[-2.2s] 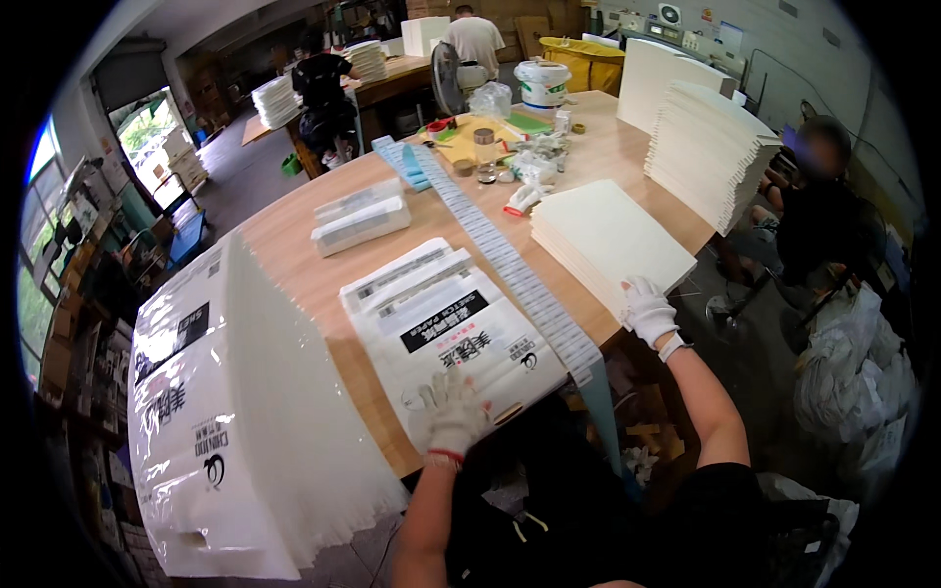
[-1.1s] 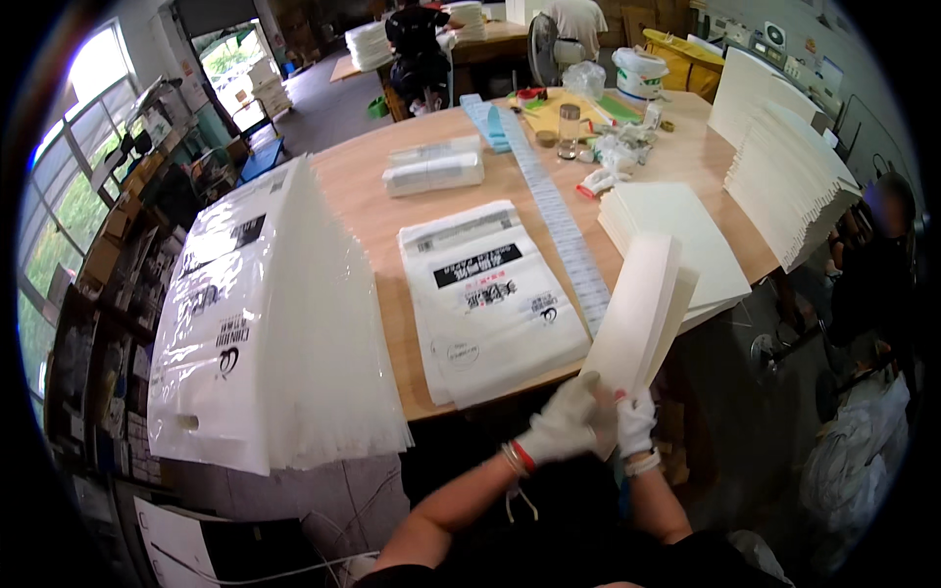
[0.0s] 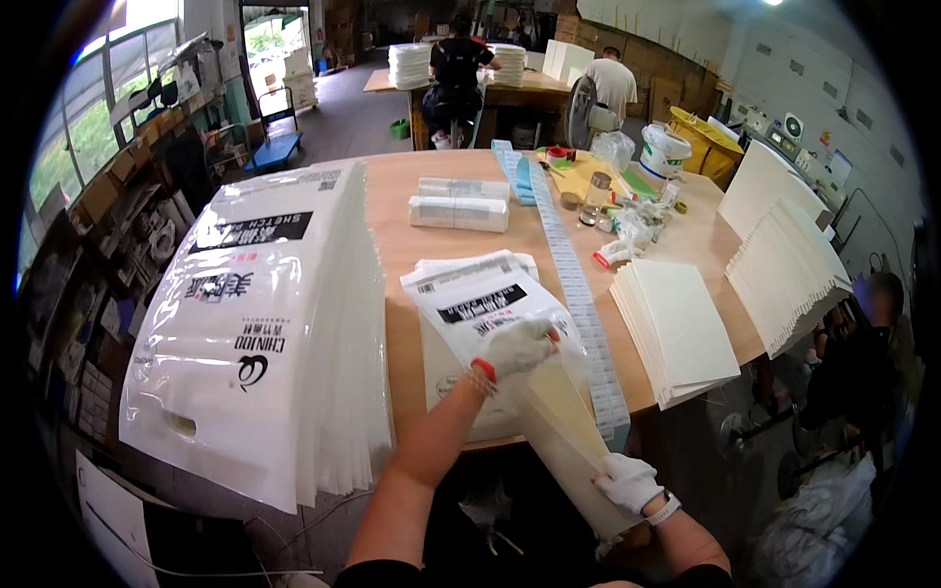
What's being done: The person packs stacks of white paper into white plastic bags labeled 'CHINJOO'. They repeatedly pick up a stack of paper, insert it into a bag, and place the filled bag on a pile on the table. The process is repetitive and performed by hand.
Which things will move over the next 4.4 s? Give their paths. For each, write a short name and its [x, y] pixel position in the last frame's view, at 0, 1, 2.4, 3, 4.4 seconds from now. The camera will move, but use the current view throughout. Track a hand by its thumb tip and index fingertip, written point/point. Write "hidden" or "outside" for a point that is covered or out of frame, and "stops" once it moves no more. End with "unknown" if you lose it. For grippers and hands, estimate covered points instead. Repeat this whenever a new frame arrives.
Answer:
white paper stack: [576, 448] [564, 478] hidden hidden hidden
white CHINJOO plastic bag: [490, 323] [507, 326] [498, 399] [498, 396] [501, 405]
long blue strip of labels: [568, 265] [568, 265] [568, 265] [593, 295] [566, 280]
small white sticker label: hidden hidden hidden [614, 421] [450, 331]
left hand: [554, 346]/[551, 344] [501, 442]/[493, 430] [450, 505]/[448, 494] [594, 430]/[592, 432] [442, 516]/[437, 503]
right hand: [594, 477]/[608, 472] [578, 448]/[571, 444] [564, 512]/[561, 505] [622, 425]/[622, 420] [458, 322]/[458, 326]

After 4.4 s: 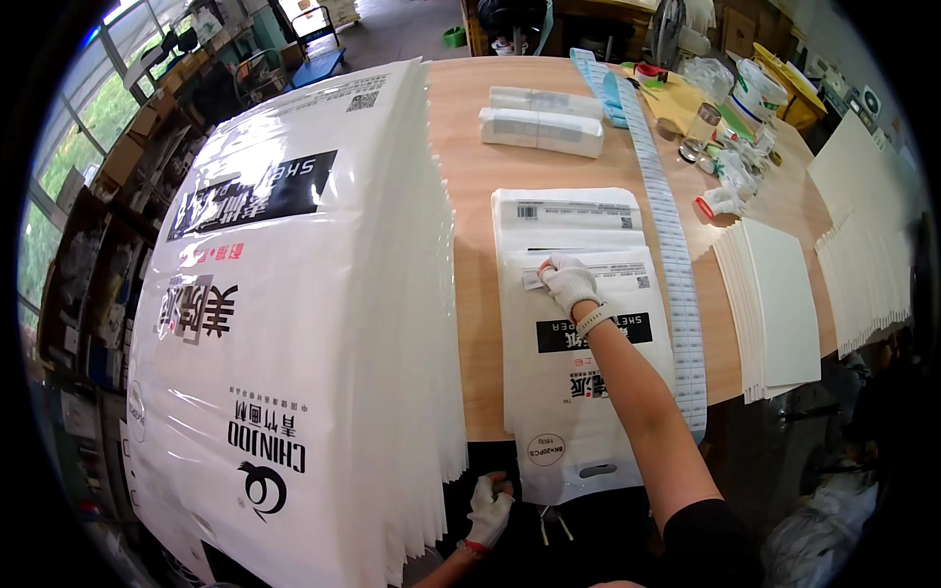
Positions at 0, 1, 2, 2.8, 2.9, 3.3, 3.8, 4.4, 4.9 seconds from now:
white paper stack: [781, 298] [781, 298] [781, 298] [788, 303] [792, 307] [727, 419] [721, 397] [636, 442] [631, 396]
white CHINJOO plastic bag: [585, 375] [594, 377] [216, 333] [215, 306] stops
white CHINJOO plastic bag: [568, 218] [568, 218] [568, 218] [568, 218] [568, 218] [568, 218] [578, 301] [569, 291] [641, 231]
left hand: [503, 493]/[500, 477] [532, 487]/[533, 491] [152, 437]/[153, 413] [581, 471]/[579, 466] [639, 462]/[637, 457] [682, 456]/[685, 431] [602, 406]/[593, 390] [636, 305]/[619, 311] [595, 386]/[592, 353]
right hand: [545, 271]/[544, 274] [588, 274]/[601, 260] [330, 340]/[322, 316] [764, 366]/[775, 351] [771, 365]/[777, 359] [748, 448]/[738, 449] [699, 450]/[706, 436] [646, 466]/[657, 451] [640, 369]/[651, 347]

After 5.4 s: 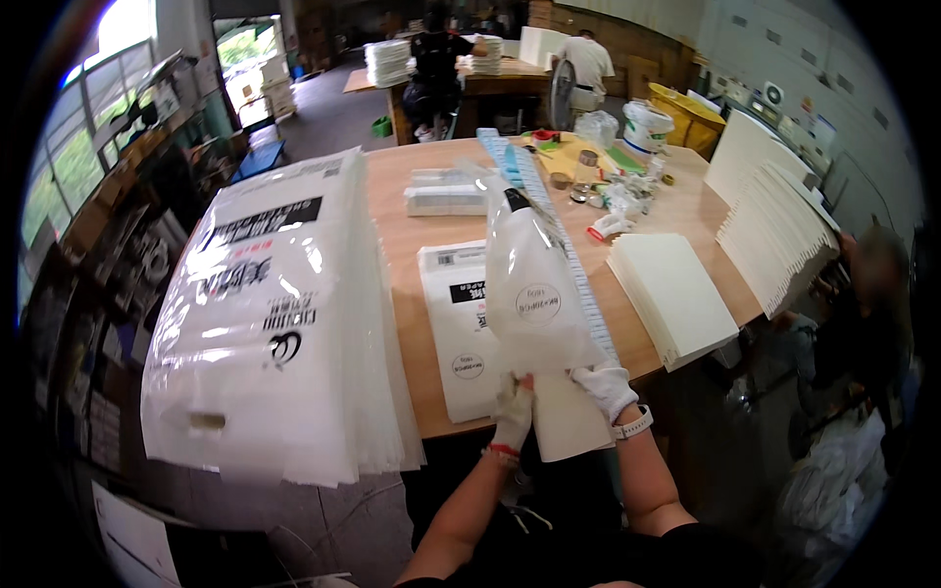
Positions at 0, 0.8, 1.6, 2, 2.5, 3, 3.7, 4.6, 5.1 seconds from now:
white CHINJOO plastic bag: [532, 279] [565, 334] [512, 363] [518, 364] [510, 364] [507, 367] [510, 371] [526, 366] [220, 280]
small white sticker label: hidden hidden hidden hidden [624, 384] [467, 306] [455, 303] hidden hidden
left hand: [530, 382]/[520, 373] [546, 450]/[541, 445] [475, 462]/[472, 455] [526, 453]/[524, 441] [605, 370]/[605, 378] [501, 460]/[485, 443] [485, 472]/[469, 469] [516, 417]/[515, 401] [99, 409]/[119, 374]
right hand: [570, 368]/[573, 354] [561, 372]/[562, 358] [560, 464]/[563, 447] [632, 394]/[633, 397] [646, 385]/[645, 383] [478, 298]/[474, 300] [462, 296]/[461, 299] [576, 393]/[579, 377] [344, 268]/[327, 258]

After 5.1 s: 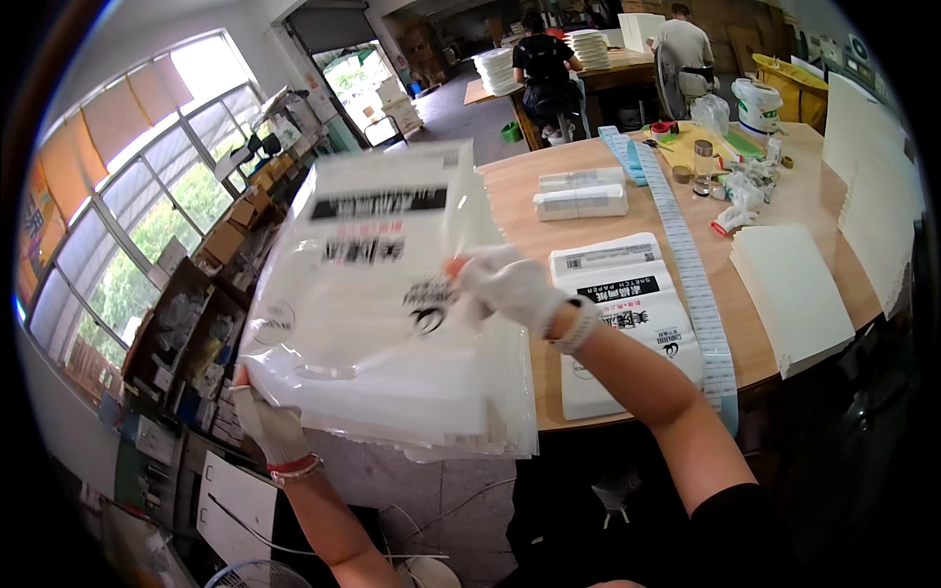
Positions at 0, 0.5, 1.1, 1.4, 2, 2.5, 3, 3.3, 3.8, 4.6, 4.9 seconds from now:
white paper stack: [791, 290] [791, 290] [794, 304] [752, 393] [745, 374] [678, 410] [690, 395] hidden hidden hidden hidden
white CHINJOO plastic bag: [625, 320] [625, 320] [625, 320] [625, 320] [629, 324] [610, 311] [676, 263] [675, 312] [645, 359] [640, 365] [640, 365]
long blue strip of labels: [687, 257] [687, 257] [687, 257] [687, 257] [687, 257] [687, 257] [687, 257] [687, 257] [687, 257] [696, 275] [697, 274]
left hand: [246, 379]/[269, 355] [462, 494]/[463, 488] [728, 401]/[735, 403] [710, 433]/[714, 410] [639, 379]/[630, 380] [666, 312]/[663, 313] [633, 380]/[623, 356] [667, 425]/[662, 417] [622, 451]/[622, 446] [707, 384]/[713, 385] [719, 385]/[717, 388]
right hand: [469, 275]/[456, 267] [727, 340]/[729, 332] [781, 375]/[786, 377] [789, 414]/[780, 417] [740, 436]/[747, 419] [680, 411]/[693, 405] [689, 339]/[697, 329] [690, 377]/[696, 365] [662, 431]/[665, 419] [747, 385]/[743, 378] [759, 384]/[756, 377]

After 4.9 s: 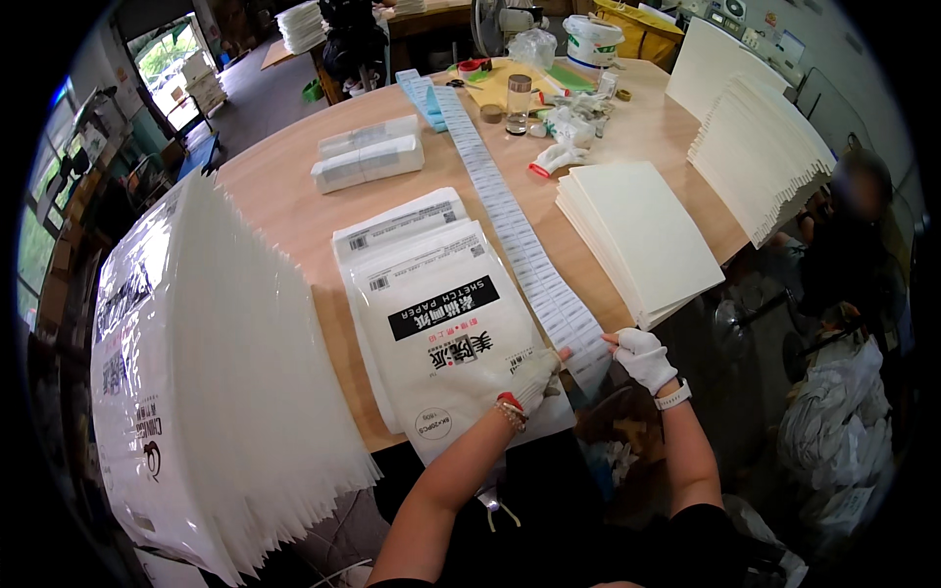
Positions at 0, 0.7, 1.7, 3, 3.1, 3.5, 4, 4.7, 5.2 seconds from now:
white paper stack: [647, 235] [647, 235] [647, 235] [647, 235] [647, 235] [651, 227] [648, 239] [586, 337] [526, 423]
white CHINJOO plastic bag: [460, 350] [460, 350] [461, 350] [129, 419] [131, 378] [132, 370] stops
white CHINJOO plastic bag: [397, 222] [397, 222] [397, 222] [397, 222] [397, 222] [397, 222] [397, 222] [397, 222] [434, 292]
long blue strip of labels: [512, 228] [489, 215] [505, 213] stops
small white sticker label: [593, 347] [516, 303] [389, 284] hidden hidden hidden hidden hidden hidden
left hand: [562, 356]/[561, 359] [556, 369]/[550, 365] [442, 478]/[428, 470] [118, 505]/[114, 482] [154, 520]/[150, 497] [393, 509]/[394, 504] [572, 398]/[575, 395] [527, 426]/[515, 388] [447, 299]/[445, 311]
right hand: [613, 347]/[607, 339] [534, 303]/[528, 299] [395, 275]/[396, 277] [164, 376]/[174, 363] [192, 363]/[188, 348] [642, 304]/[644, 278] [650, 303]/[661, 308] [584, 395]/[587, 376] [561, 455]/[576, 442]

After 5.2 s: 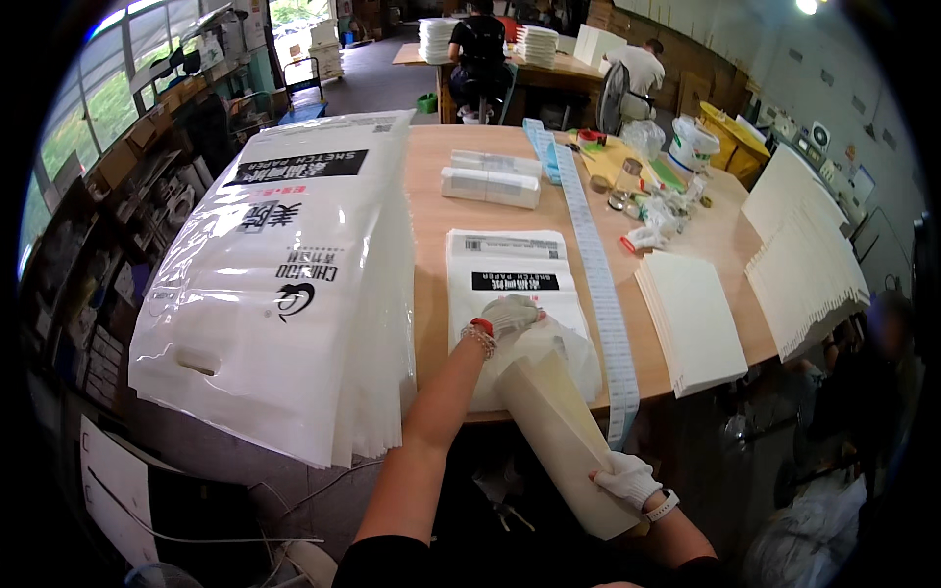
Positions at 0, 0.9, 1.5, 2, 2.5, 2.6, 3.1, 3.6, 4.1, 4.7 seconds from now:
white CHINJOO plastic bag: [518, 312] [595, 308] [527, 360] [536, 358] [529, 358] [529, 358] [526, 366] [524, 365] [532, 361] [379, 277]
long blue strip of labels: [594, 257] [594, 257] [594, 257] [596, 289] [600, 281] [596, 281] [597, 267] stops
small white sticker label: hidden hidden hidden hidden [642, 397] [646, 391] [486, 285] [482, 289] [493, 279] hidden
left hand: [542, 314]/[533, 325] [556, 414]/[552, 403] [493, 457]/[486, 447] [574, 423]/[576, 419] [611, 386]/[607, 393] [614, 389]/[609, 396] [456, 465]/[449, 458] [467, 467]/[458, 461] [484, 435]/[489, 434] [221, 480]/[238, 403]
right hand: [592, 471]/[605, 466] [596, 369]/[604, 359] [549, 450]/[548, 437] [634, 404]/[634, 406] [658, 404]/[656, 400] [658, 395]/[655, 392] [495, 283]/[493, 285] [488, 281]/[487, 284] [525, 284]/[538, 270] [524, 300]/[515, 280]

